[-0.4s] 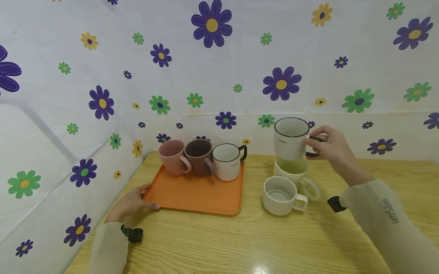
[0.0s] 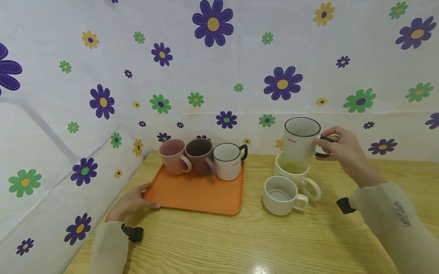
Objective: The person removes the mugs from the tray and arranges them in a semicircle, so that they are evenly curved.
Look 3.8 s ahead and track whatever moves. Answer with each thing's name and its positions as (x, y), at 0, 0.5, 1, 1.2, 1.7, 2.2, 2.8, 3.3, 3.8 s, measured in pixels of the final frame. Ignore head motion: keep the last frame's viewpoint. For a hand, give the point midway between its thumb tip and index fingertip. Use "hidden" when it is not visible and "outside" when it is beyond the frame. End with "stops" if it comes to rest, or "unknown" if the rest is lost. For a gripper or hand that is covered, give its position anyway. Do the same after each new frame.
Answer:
white mug with black rim and handle: (301, 139) (312, 136) (320, 141) (320, 146) (317, 159) (320, 157) (317, 158) (323, 153) (323, 153)
right hand: (314, 138) (326, 138) (332, 143) (332, 148) (327, 160) (326, 165) (323, 164) (329, 156) (321, 134)

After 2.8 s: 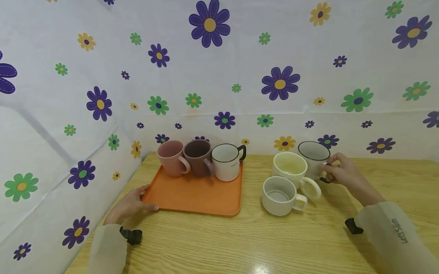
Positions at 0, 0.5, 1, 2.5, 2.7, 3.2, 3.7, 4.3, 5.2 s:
right hand: (321, 164) (327, 156) (320, 134) (263, 132) (259, 131) (251, 133) (244, 136) (242, 142) (238, 159)

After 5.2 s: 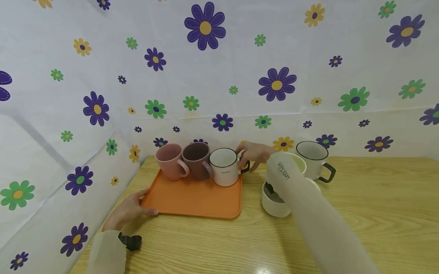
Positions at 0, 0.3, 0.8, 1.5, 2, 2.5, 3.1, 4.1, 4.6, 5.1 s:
white mug with black rim and handle: (224, 167) (224, 167) (226, 159) (227, 154) (229, 156) (234, 153) (244, 148) (268, 137) (282, 134) (297, 134)
right hand: (237, 161) (236, 162) (237, 152) (240, 148) (242, 149) (248, 147) (258, 143) (283, 134) (297, 133) (313, 132)

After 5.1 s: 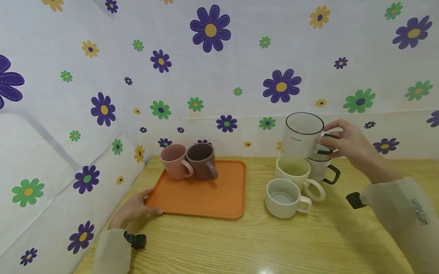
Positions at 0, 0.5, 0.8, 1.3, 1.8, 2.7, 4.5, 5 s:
white mug with black rim and handle: (302, 135) (317, 134) (325, 134) (336, 136) (345, 137) (349, 152) (345, 159) (345, 159)
right hand: (317, 134) (331, 134) (340, 135) (352, 137) (361, 140) (365, 155) (369, 144) (343, 128)

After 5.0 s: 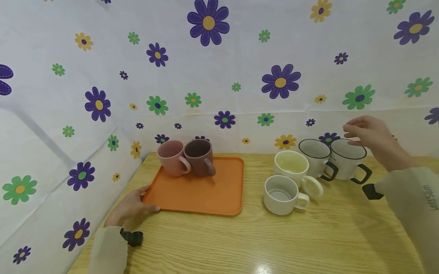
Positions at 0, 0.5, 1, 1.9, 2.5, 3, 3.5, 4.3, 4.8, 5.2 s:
dark brown mug: (198, 158) (198, 158) (198, 158) (198, 158) (198, 158) (198, 158) (198, 158) (204, 160) (207, 155) (212, 150)
right hand: (342, 126) (310, 119) (280, 116) (239, 129) (226, 141) (218, 150) (212, 157) (214, 156) (216, 149) (222, 145)

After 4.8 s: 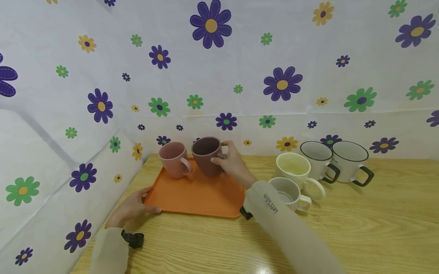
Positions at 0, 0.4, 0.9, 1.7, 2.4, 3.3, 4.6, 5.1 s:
dark brown mug: (209, 157) (213, 152) (218, 145) (233, 139) (248, 135) (273, 133) (303, 142) (319, 146)
right hand: (218, 151) (224, 147) (231, 141) (247, 135) (264, 132) (288, 131) (321, 143) (340, 148)

